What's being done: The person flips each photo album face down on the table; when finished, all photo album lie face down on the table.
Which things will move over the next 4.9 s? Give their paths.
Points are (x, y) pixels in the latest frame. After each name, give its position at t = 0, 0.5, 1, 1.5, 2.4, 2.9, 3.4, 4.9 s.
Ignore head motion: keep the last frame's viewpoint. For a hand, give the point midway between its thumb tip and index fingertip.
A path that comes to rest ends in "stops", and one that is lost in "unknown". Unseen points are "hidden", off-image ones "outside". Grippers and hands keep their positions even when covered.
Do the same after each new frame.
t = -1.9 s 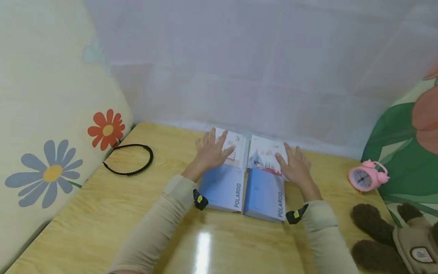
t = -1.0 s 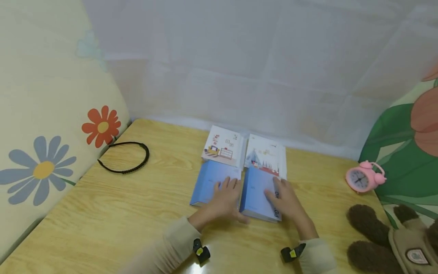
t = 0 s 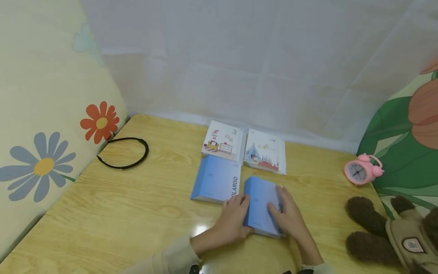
blue Polaroid photo album: (264, 205) (261, 204) (265, 202) (273, 207) (275, 217) stops
blue Polaroid photo album: (217, 180) (217, 180) (217, 180) (217, 180) (217, 180) (220, 182) (220, 192) (223, 193)
left hand: (238, 209) (244, 207) (245, 202) (247, 215) (224, 198) (194, 185) (194, 194) (206, 194)
right hand: (258, 192) (254, 181) (258, 176) (269, 182) (257, 184) (216, 168) (215, 179) (215, 165)

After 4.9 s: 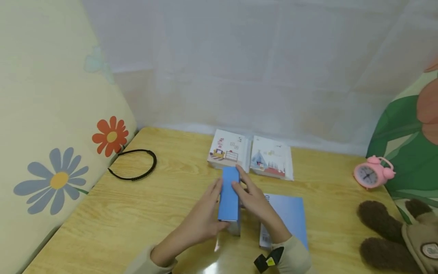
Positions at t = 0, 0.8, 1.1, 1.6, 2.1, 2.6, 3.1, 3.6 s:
blue Polaroid photo album: (230, 200) (236, 205) (232, 217) stops
white album with blue tent illustration: (272, 158) (272, 158) (272, 158) (272, 158) (272, 159) (272, 163) (270, 170) (267, 166)
left hand: (213, 201) (212, 214) (206, 221) (235, 169) (244, 164) (244, 166) (241, 172) (243, 163)
right hand: (220, 172) (232, 180) (230, 199) (257, 158) (263, 145) (263, 151) (263, 159) (256, 148)

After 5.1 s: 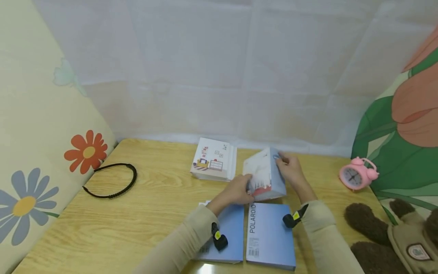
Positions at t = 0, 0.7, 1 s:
left hand: (239, 187) (232, 181) (194, 161)
right hand: (263, 155) (256, 161) (236, 139)

